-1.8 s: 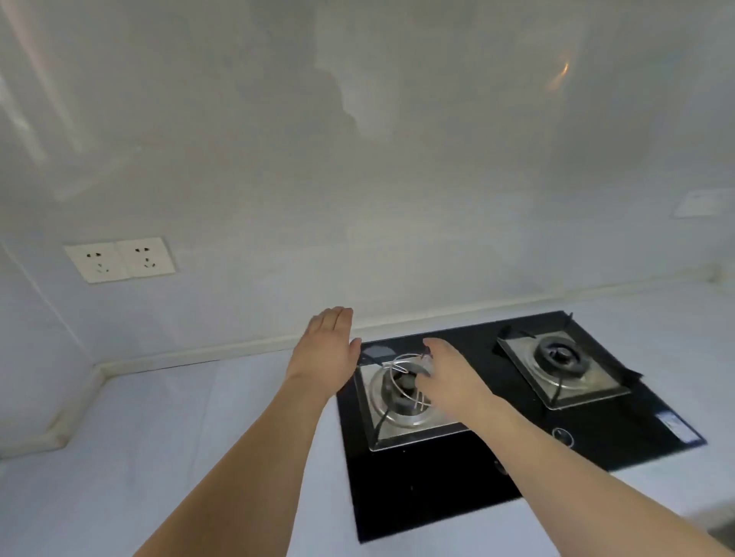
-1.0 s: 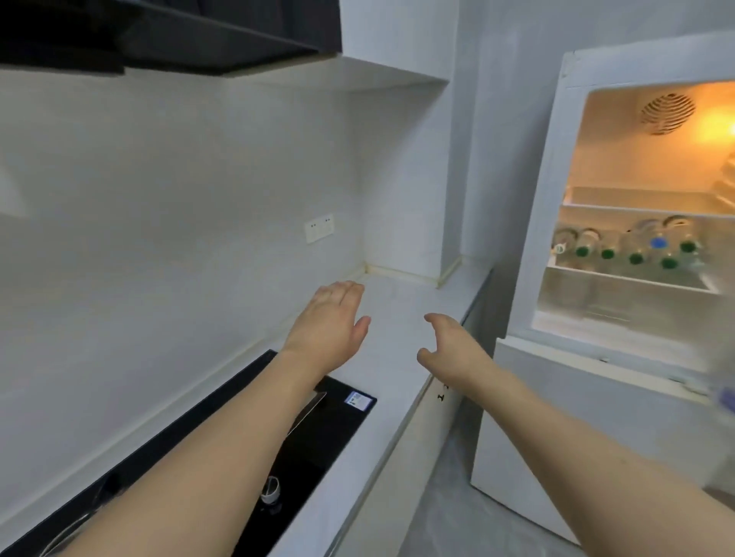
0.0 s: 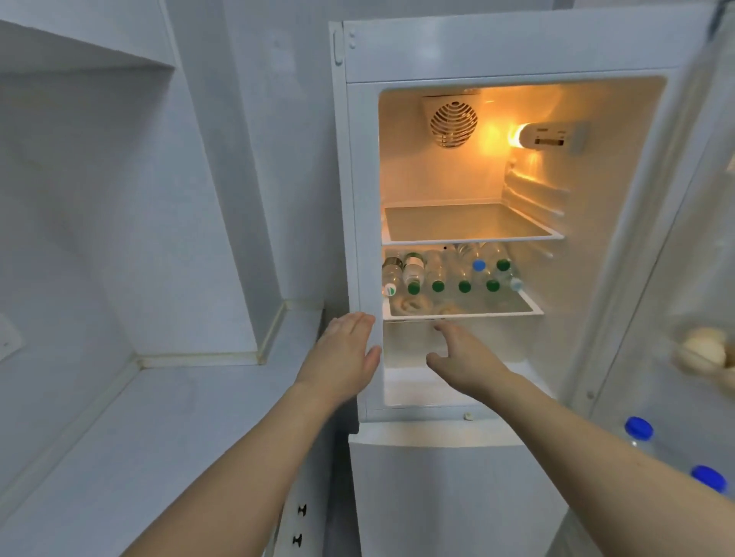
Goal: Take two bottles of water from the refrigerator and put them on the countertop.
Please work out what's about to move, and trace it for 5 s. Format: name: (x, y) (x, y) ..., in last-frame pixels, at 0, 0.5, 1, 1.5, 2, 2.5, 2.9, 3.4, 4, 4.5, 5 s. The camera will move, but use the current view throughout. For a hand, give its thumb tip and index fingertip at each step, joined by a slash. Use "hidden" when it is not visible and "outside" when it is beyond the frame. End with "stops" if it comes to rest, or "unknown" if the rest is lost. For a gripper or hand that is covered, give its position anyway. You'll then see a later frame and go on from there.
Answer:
blue-capped water bottle with blue label: (473, 257) (473, 257) (473, 258) (476, 259) (475, 259) (465, 268) (451, 268) (446, 276) (412, 316) (313, 426) outside
green-capped water bottle with white and green label: (495, 255) (495, 255) (501, 255) (502, 254) (522, 258) (519, 264) (506, 268) (506, 274) (468, 304) (374, 384) outside
left hand: (379, 341)/(372, 311) (456, 282)/(451, 278) (481, 259)/(478, 272) (482, 260)/(476, 268) (477, 265)/(471, 276) (455, 242)/(450, 250) (461, 247)/(448, 247) (453, 261)/(453, 258) (405, 285)/(406, 293) (297, 382)/(294, 400) outside
right hand: (432, 353)/(437, 323) (500, 287)/(505, 277) (507, 266)/(510, 263) (496, 266)/(502, 266) (521, 266)/(537, 258) (525, 239)/(525, 246) (505, 241)/(511, 241) (505, 247)/(507, 252) (464, 269)/(465, 274) (360, 334)/(363, 343) (202, 525)/(212, 529)

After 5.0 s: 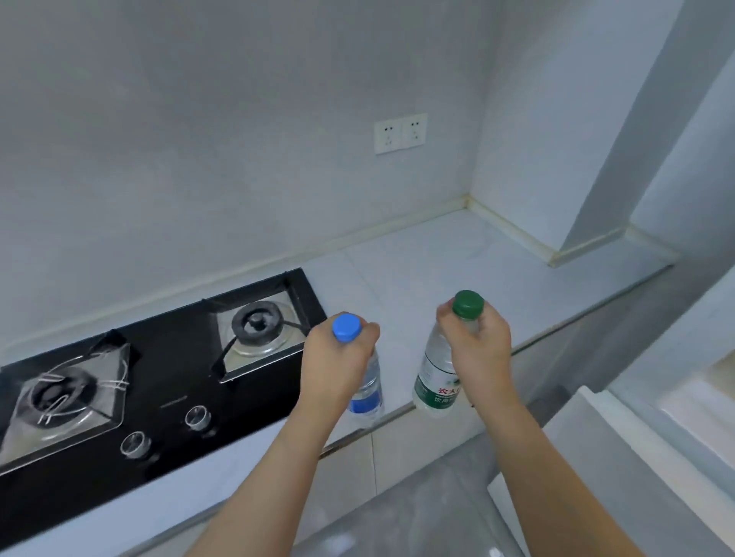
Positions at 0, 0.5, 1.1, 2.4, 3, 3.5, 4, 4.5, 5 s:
blue-capped water bottle with blue label: (362, 379) (67, 481) outside outside outside outside outside outside outside
green-capped water bottle with white and green label: (443, 358) (270, 380) (29, 471) outside outside outside outside outside outside
left hand: (371, 328)/(356, 349) (101, 397)/(104, 412) outside outside outside outside outside outside outside
right hand: (441, 307)/(443, 315) (169, 361)/(178, 355) outside outside outside outside outside outside outside

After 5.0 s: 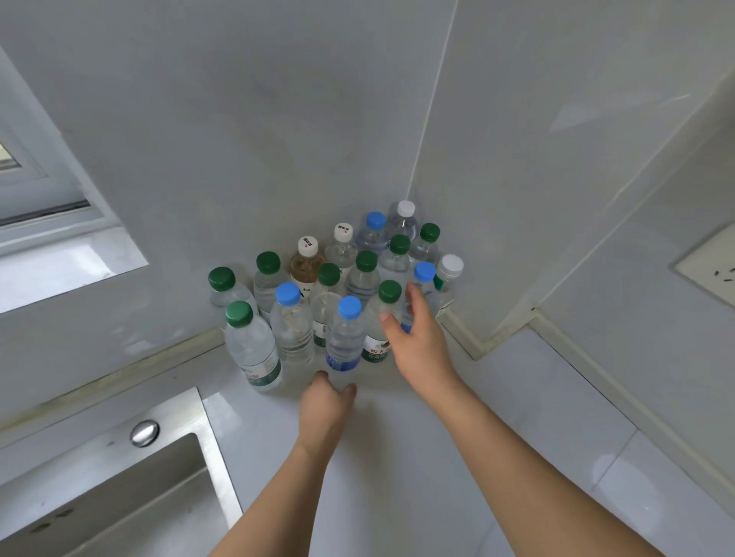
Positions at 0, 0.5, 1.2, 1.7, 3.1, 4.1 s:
green-capped water bottle with white and green label: (381, 323) (360, 319) (360, 319) hidden hidden hidden
left hand: (351, 384)/(329, 381) (449, 421)/(436, 392) outside unknown
right hand: (383, 311)/(405, 280) (533, 433)/(551, 396) outside unknown

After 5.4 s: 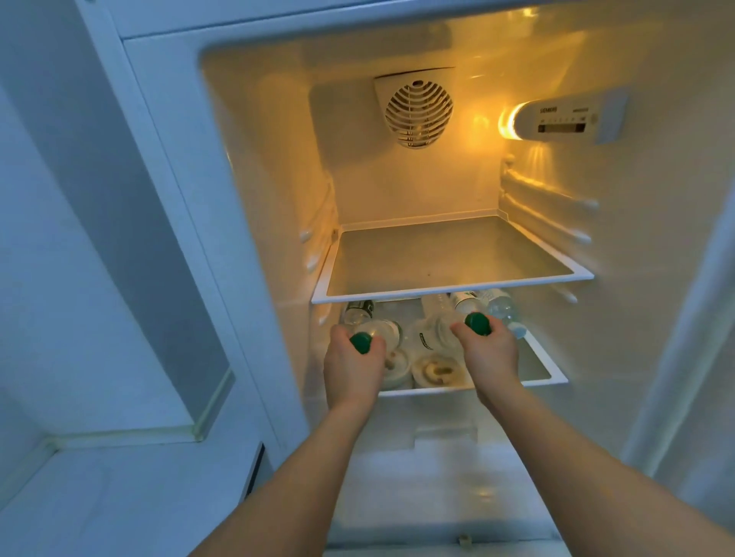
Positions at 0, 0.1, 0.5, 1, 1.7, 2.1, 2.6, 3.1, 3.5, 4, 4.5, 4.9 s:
green-capped water bottle with white and green label: (378, 338) (380, 341) (377, 353) (373, 384) (306, 494) outside hidden hidden hidden hidden hidden hidden
green-capped clear bottle with small green logo: (450, 332) (452, 333) (458, 347) (455, 371) (403, 444) outside outside hidden hidden hidden hidden hidden
left hand: (376, 332)/(356, 331) (367, 320)/(348, 319) (374, 301)/(357, 305) (365, 327)/(360, 338) (306, 418)/(303, 430) outside unknown
right hand: (453, 321)/(462, 323) (459, 312)/(468, 326) (463, 300)/(479, 307) (454, 310)/(456, 313) (389, 371)/(386, 354) (268, 497)/(260, 479) outside unknown

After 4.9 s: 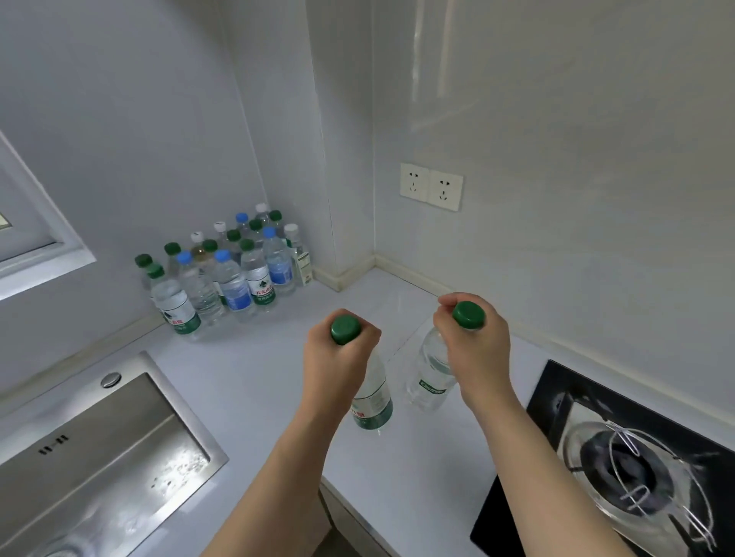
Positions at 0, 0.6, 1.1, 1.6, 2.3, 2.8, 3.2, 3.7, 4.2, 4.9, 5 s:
green-capped water bottle with white and green label: (365, 381) (217, 310) (154, 300) (154, 308) (172, 315) (179, 309) (180, 310) (179, 314) (179, 314) hidden hidden
green-capped clear bottle with small green logo: (438, 363) (283, 302) (214, 295) (206, 305) (198, 296) (203, 292) (202, 291) (200, 295) (200, 295) hidden hidden
left hand: (375, 333)/(371, 335) (231, 285)/(232, 284) (167, 280)/(165, 280) (174, 296)/(166, 297) (188, 330)/(176, 329) (193, 324)/(185, 324) (197, 325)/(184, 326) (231, 337)/(218, 331) (349, 317)/(350, 297) (620, 504)/(637, 461) outside
right hand: (441, 315)/(440, 300) (275, 270)/(273, 267) (195, 265)/(206, 269) (185, 282)/(198, 286) (182, 281)/(195, 293) (187, 279)/(203, 279) (195, 300)/(206, 272) (260, 310)/(272, 290) (374, 320)/(390, 299) outside/(730, 547) outside

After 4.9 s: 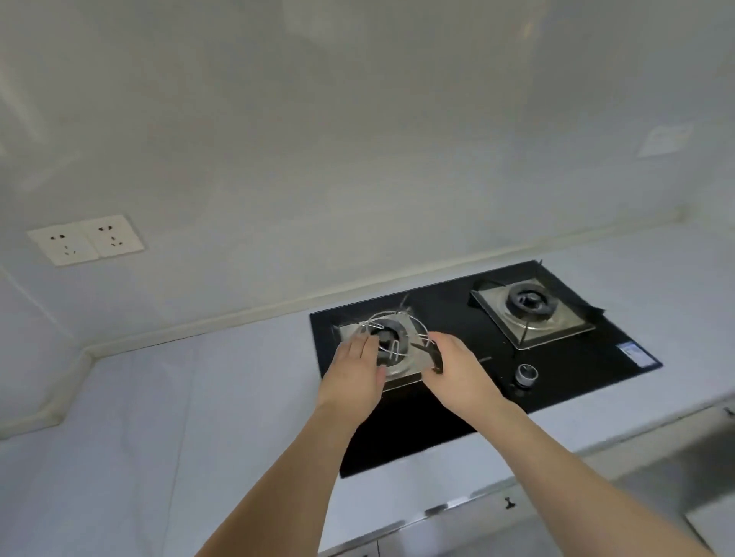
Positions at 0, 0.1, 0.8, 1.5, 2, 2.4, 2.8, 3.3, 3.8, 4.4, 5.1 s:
left hand: (382, 358)/(374, 328) (432, 358)/(425, 326) outside outside outside outside outside outside outside outside outside
right hand: (423, 366)/(425, 331) (473, 370)/(477, 334) outside outside outside outside outside outside outside outside outside

